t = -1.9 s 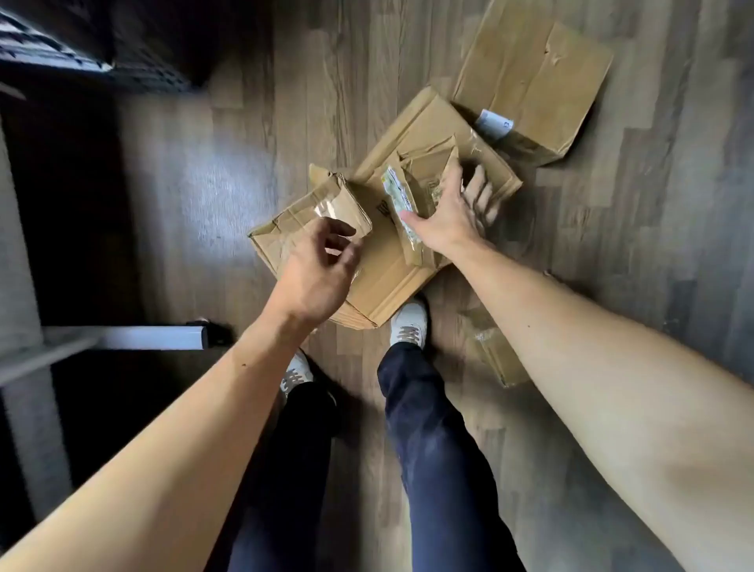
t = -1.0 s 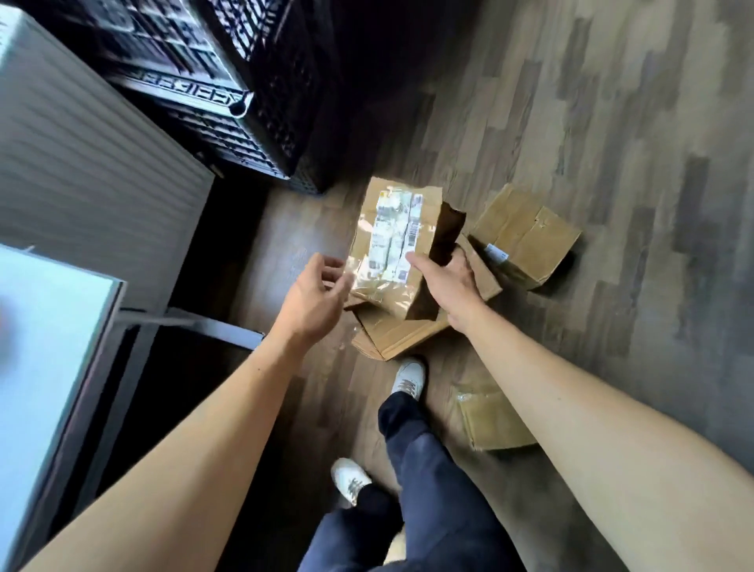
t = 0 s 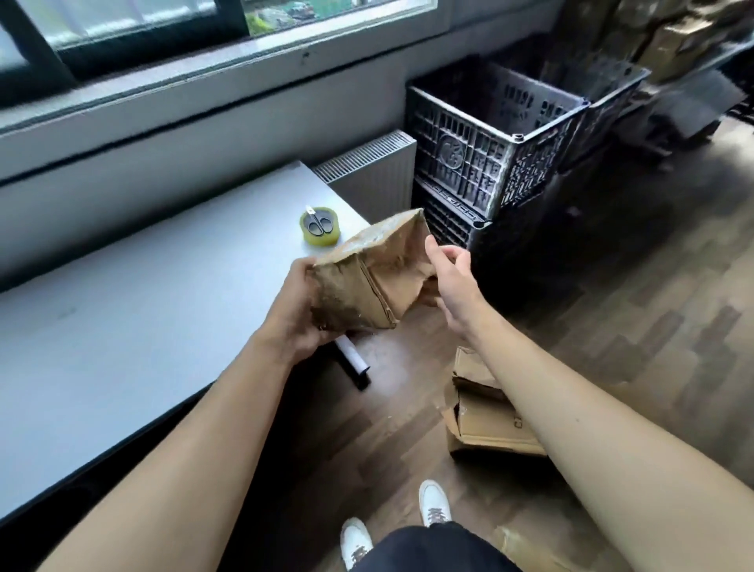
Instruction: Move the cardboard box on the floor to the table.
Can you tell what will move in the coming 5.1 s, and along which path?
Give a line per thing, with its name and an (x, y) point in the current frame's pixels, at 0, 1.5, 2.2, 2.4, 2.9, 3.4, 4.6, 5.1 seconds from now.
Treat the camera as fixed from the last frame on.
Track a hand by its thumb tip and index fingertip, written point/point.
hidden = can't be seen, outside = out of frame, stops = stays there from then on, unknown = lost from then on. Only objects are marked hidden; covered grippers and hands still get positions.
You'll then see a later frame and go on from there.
small cardboard box with torn hole: (371, 274) (241, 275) (237, 290) (232, 290) (248, 248) (255, 310) (151, 334) (132, 268)
left hand: (324, 260)/(348, 272) (160, 249)/(209, 265) (153, 293)/(199, 303) (162, 302)/(211, 304) (243, 285)/(206, 290) (249, 272)/(162, 253) (44, 297)/(15, 287) (44, 260)/(21, 266)
right hand: (425, 239)/(431, 253) (295, 233)/(297, 245) (292, 209)/(278, 242) (280, 233)/(270, 236) (265, 236)/(314, 209) (256, 269)/(269, 248) (107, 264)/(159, 270) (130, 215)/(150, 222)

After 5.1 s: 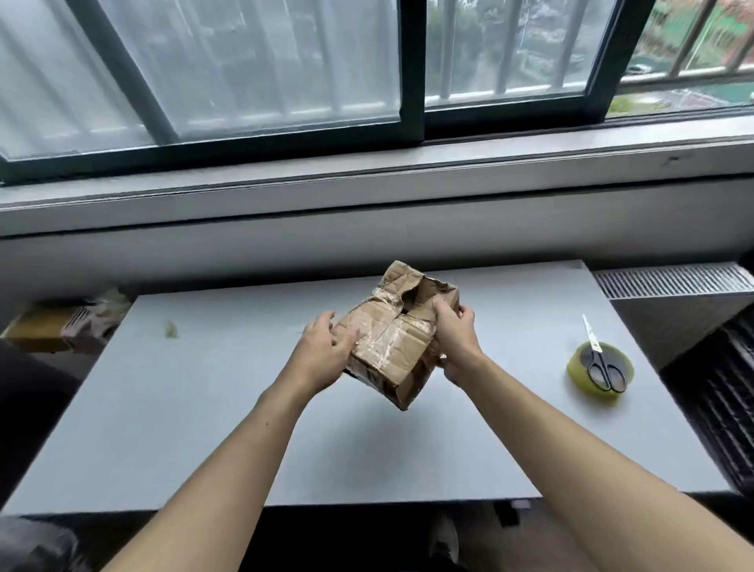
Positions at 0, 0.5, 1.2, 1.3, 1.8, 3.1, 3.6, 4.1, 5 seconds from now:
small cardboard box with torn hole: (396, 334) (376, 289) (384, 285) stops
left hand: (356, 324)/(333, 312) (347, 284)/(349, 280) (346, 263)/(358, 257) (365, 273)/(380, 268) (568, 400)/(588, 400) outside outside outside outside
right hand: (432, 299)/(439, 306) (415, 262)/(417, 285) (442, 283)/(444, 282) (461, 289)/(457, 288) (716, 480)/(692, 477) outside outside outside outside

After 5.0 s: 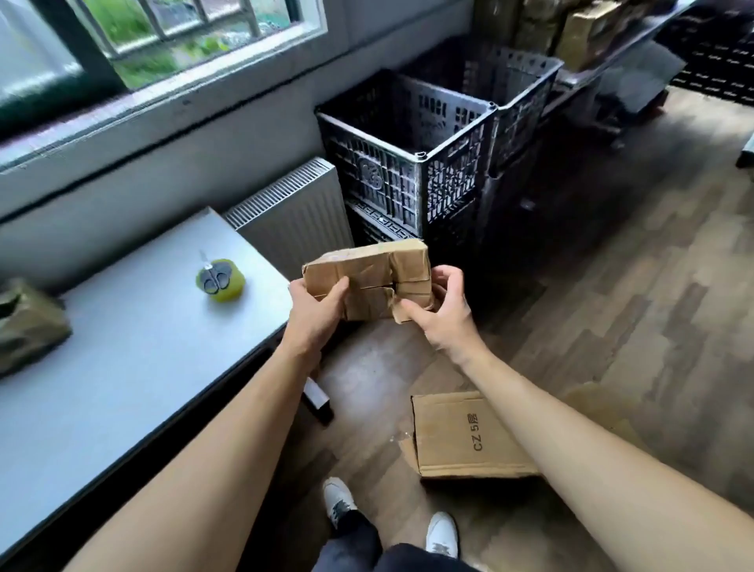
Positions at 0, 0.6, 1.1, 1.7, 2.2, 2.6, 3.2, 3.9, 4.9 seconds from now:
small narrow taped cardboard box: (368, 281) (103, 369) outside outside outside outside stops
left hand: (346, 275)/(321, 280) (46, 393)/(1, 404) outside outside outside outside outside (353, 410)/(355, 399) outside
right hand: (400, 305)/(428, 275) (127, 370)/(147, 354) outside outside outside outside (53, 339)/(48, 345) (398, 452)/(386, 458) outside

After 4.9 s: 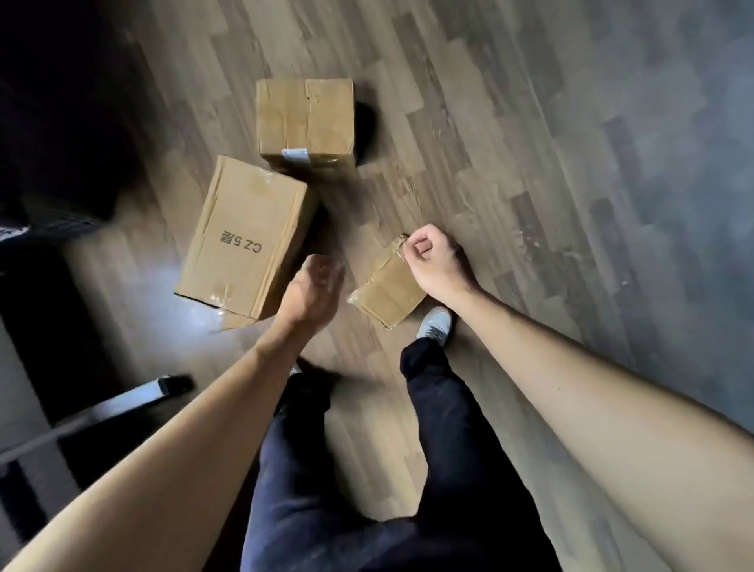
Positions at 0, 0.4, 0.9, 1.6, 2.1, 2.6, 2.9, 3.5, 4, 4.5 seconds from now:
crumpled medium taped cardboard box: (391, 284) (391, 284) (393, 279) (362, 233) (284, 222) outside outside outside outside outside
left hand: (347, 264)/(335, 269) (379, 277)/(371, 282) (363, 284)/(357, 301) (339, 279)/(319, 288) (259, 347)/(201, 330) outside outside unknown
right hand: (407, 244)/(410, 247) (410, 256)/(417, 251) (399, 255)/(417, 245) (411, 211)/(435, 220) (393, 209)/(409, 169) outside/(38, 278) unknown

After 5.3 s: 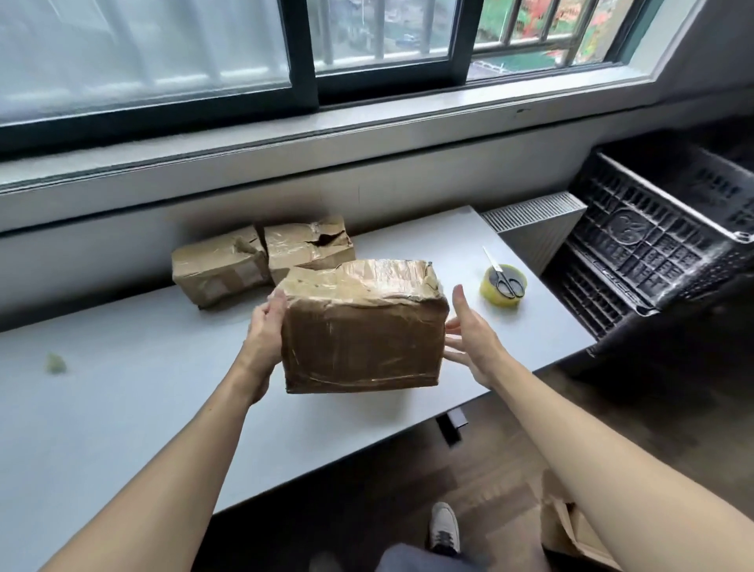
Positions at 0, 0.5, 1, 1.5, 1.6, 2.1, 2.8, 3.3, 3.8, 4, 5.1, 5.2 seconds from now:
crumpled medium taped cardboard box: (363, 327) (359, 342) (367, 344) (352, 342) (345, 341) (342, 339) (330, 331) (315, 352) (232, 373) (192, 373) (88, 316) (85, 316)
left hand: (287, 285)/(298, 303) (298, 335)/(285, 324) (303, 319)/(293, 318) (439, 336)/(387, 312) (435, 355)/(394, 323) (390, 340)/(384, 347) (293, 334)/(295, 336) (277, 341)/(281, 339) (190, 371)/(187, 370) (157, 371)/(152, 372) (33, 317)/(29, 319) (29, 317)/(25, 315)
right hand: (454, 287)/(437, 320) (425, 306)/(433, 306) (449, 314)/(441, 318) (430, 325)/(428, 312) (424, 329)/(425, 322) (416, 338)/(419, 336) (389, 368)/(394, 367) (381, 333)/(358, 313) (306, 338)/(290, 339) (267, 342)/(252, 341) (135, 304)/(145, 310) (141, 303)/(146, 309)

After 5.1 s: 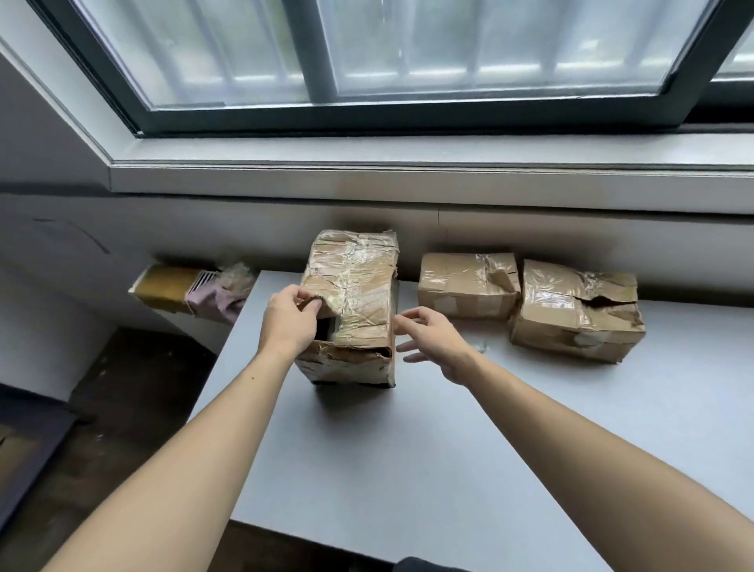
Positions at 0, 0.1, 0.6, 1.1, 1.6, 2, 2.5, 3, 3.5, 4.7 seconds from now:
left hand: (317, 298)/(314, 299) (314, 296)/(312, 294) (337, 287)/(354, 282) (619, 476)/(647, 489) outside outside unknown
right hand: (394, 317)/(396, 322) (398, 317)/(397, 321) (444, 352)/(440, 354) outside outside unknown

